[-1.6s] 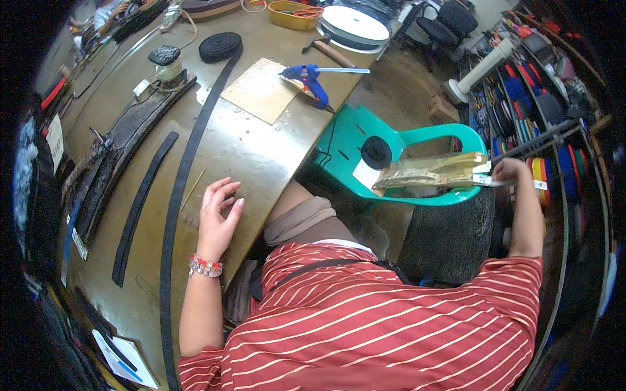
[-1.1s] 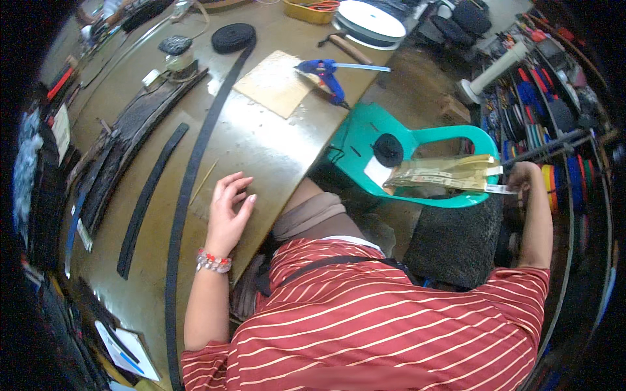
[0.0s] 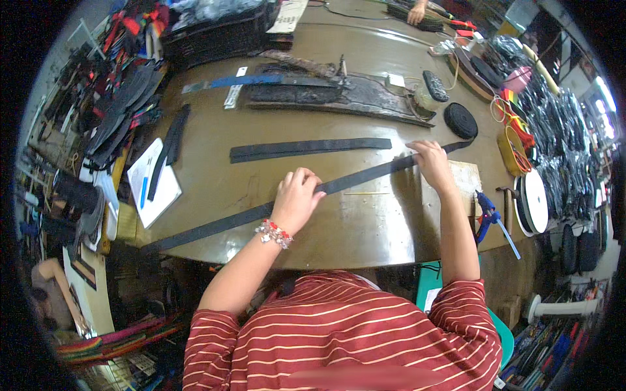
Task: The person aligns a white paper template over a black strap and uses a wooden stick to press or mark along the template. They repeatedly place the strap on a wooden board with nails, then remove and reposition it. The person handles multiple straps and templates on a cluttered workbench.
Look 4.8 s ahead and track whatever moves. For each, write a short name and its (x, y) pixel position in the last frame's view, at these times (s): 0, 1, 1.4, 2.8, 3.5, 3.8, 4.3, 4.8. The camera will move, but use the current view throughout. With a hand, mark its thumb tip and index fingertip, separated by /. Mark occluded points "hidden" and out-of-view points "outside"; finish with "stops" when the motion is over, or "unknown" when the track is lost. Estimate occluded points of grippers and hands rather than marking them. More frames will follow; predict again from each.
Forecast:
black strap piece: (220, 226) (216, 139) hidden (289, 55) (280, 82) (281, 53) (288, 49) (287, 51)
black strap piece: hidden hidden hidden hidden (410, 102) (396, 99) (380, 92) (376, 99)
left hand: (318, 195)/(314, 182) (327, 115)/(322, 117) (325, 68)/(317, 73) unknown
right hand: (413, 158)/(406, 148) (384, 135)/(384, 128) (357, 74)/(363, 79) (312, 102)/(301, 110) (357, 101)/(359, 106) (370, 78)/(378, 90) (365, 82)/(373, 94) (363, 90)/(372, 100)

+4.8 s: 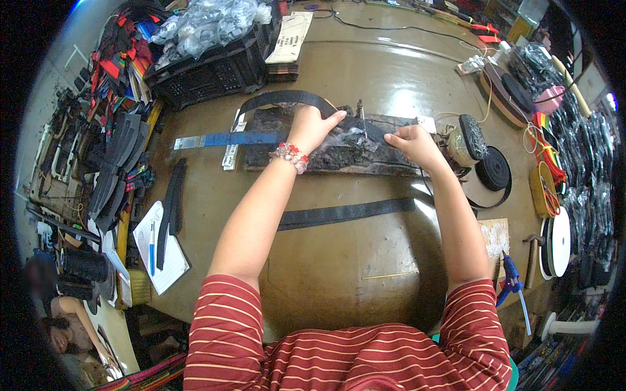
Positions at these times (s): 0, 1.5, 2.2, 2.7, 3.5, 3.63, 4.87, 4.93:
black strap piece: (289, 97) (296, 127) (296, 127) (332, 268) (319, 315) (319, 315) (325, 296) (323, 289)
black strap piece: (401, 145) (429, 160) (424, 179) (439, 225) (403, 151) (405, 156) (336, 286) (334, 281)
left hand: (345, 115)/(333, 117) (349, 120)/(345, 121) (339, 124)/(334, 119) (401, 287)/(402, 280) (260, 275)/(246, 260) (321, 271)/(326, 251) (279, 311)/(271, 296) (270, 302)/(263, 291)
right hand: (386, 137)/(396, 148) (374, 129)/(375, 125) (451, 211)/(459, 208) (435, 313)/(442, 311) (400, 164)/(409, 156) (412, 156)/(420, 153) (393, 305)/(394, 290) (386, 301)/(386, 285)

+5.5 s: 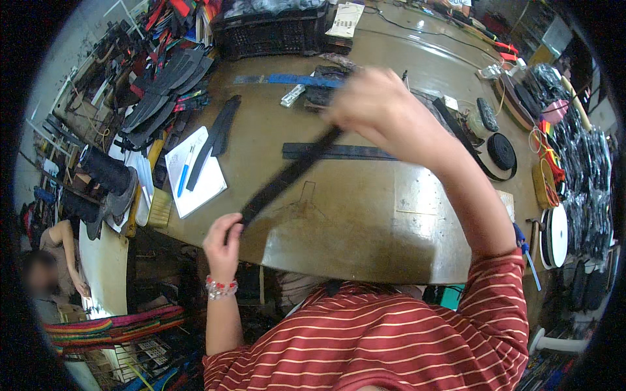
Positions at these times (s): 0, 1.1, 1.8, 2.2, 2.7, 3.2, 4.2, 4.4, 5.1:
roll of black strap: (501, 152) (501, 152) (489, 143) (483, 147) (469, 185) (452, 189) (450, 189) (438, 162) (442, 161)
black strap piece: (289, 176) (243, 130) stops
black strap piece: (295, 170) (243, 130) stops
left hand: (239, 225)/(238, 217) (338, 151)/(343, 145) (458, 159)/(466, 147) (461, 177)/(458, 177) (434, 171)/(423, 169) (428, 183)/(412, 174) (447, 166)/(442, 165) (440, 149)/(438, 146) (440, 161)/(437, 153)
right hand: (353, 133)/(345, 122) (517, 143)/(515, 139) (487, 150)/(496, 141) (482, 150)/(495, 141) (484, 184)/(489, 176) (440, 198)/(454, 181) (434, 211)/(447, 185) (461, 174)/(462, 158) (477, 146)/(478, 144)

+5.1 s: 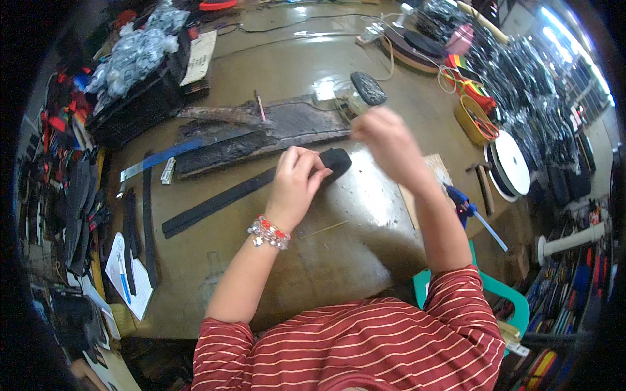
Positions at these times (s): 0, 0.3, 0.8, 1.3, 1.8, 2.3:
roll of black strap: (331, 166) (341, 186) (420, 150) (460, 131) (447, 127) (447, 127)
thin wooden stick: (323, 230) (323, 230) (323, 230) (323, 230) (323, 230) (278, 208)
left hand: (324, 172)/(316, 167) (339, 181)/(329, 173) unknown
right hand: (360, 135)/(360, 133) (363, 195)/(365, 157) (537, 155)/(537, 157) (477, 132)/(476, 133) (416, 202)/(407, 193) (286, 233)/(284, 229)

